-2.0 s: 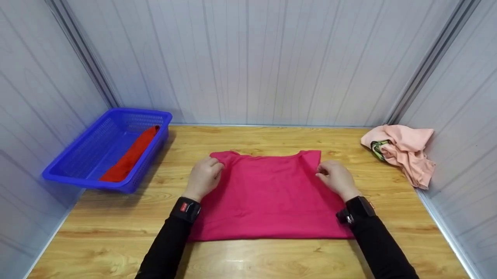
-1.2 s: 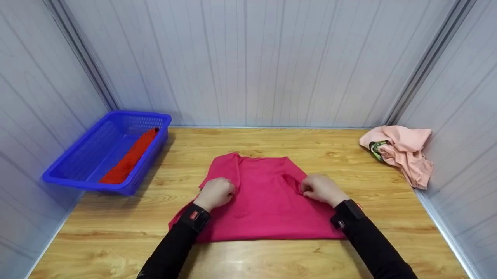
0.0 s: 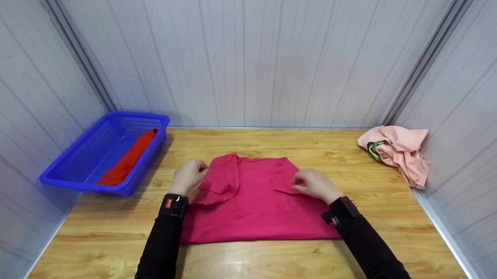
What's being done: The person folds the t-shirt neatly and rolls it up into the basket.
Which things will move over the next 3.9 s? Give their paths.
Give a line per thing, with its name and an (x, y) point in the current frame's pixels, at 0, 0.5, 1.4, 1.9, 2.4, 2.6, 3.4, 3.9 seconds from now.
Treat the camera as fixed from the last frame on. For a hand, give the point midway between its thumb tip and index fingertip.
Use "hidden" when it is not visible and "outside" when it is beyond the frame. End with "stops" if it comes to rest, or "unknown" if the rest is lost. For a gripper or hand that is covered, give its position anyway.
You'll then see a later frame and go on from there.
left hand: (205, 169) (195, 178) (200, 182) (202, 182) (204, 181) (202, 180) (193, 156) (194, 140)
right hand: (291, 185) (282, 184) (275, 186) (274, 188) (276, 184) (279, 182) (312, 157) (328, 147)

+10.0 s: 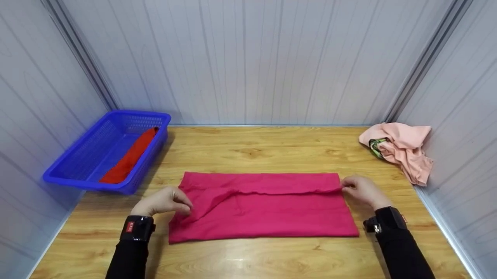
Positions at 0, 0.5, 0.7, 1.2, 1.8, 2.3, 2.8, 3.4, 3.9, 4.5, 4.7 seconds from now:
left hand: (188, 209) (189, 199) (191, 192) (198, 186) (202, 190) (206, 190) (212, 193) (221, 213) (218, 212) (220, 219) (220, 219)
right hand: (339, 188) (338, 188) (336, 186) (329, 191) (320, 200) stops

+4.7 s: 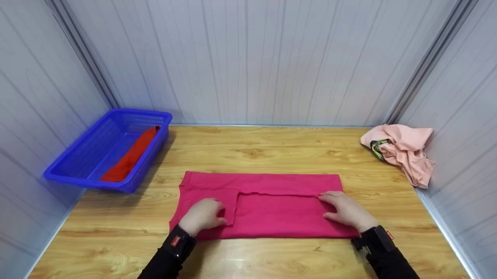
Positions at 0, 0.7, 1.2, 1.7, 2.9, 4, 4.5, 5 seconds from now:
magenta t-shirt: (264, 205) (264, 196) (264, 188) (263, 182) (262, 170) stops
left hand: (220, 219) (223, 207) (225, 198) (226, 193) (229, 181) (239, 179) (260, 201) (269, 208)
right hand: (319, 205) (318, 198) (315, 190) (314, 184) (311, 175) (310, 180) (301, 171) (289, 170)

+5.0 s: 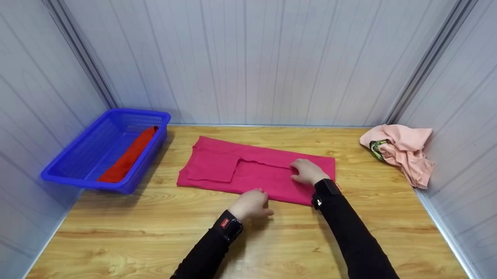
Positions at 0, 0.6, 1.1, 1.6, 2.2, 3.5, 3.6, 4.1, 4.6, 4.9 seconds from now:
left hand: (268, 209) (265, 198) (263, 188) (260, 179) (258, 174) (255, 170) (255, 170) (257, 175) (266, 194) (265, 204)
right hand: (288, 171) (291, 171) (292, 171) (293, 175) (291, 182) (285, 187) (285, 188) (286, 183) (282, 167) (277, 168)

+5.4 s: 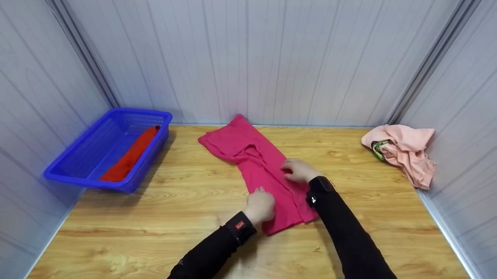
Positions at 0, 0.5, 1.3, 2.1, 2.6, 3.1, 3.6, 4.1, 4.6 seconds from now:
left hand: (266, 200) (269, 196) (263, 182) (263, 182) (263, 181) (263, 183) (262, 185) (258, 189) (254, 201)
right hand: (280, 171) (284, 173) (287, 185) (284, 193) (285, 186) (286, 184) (288, 183) (292, 190) (296, 206)

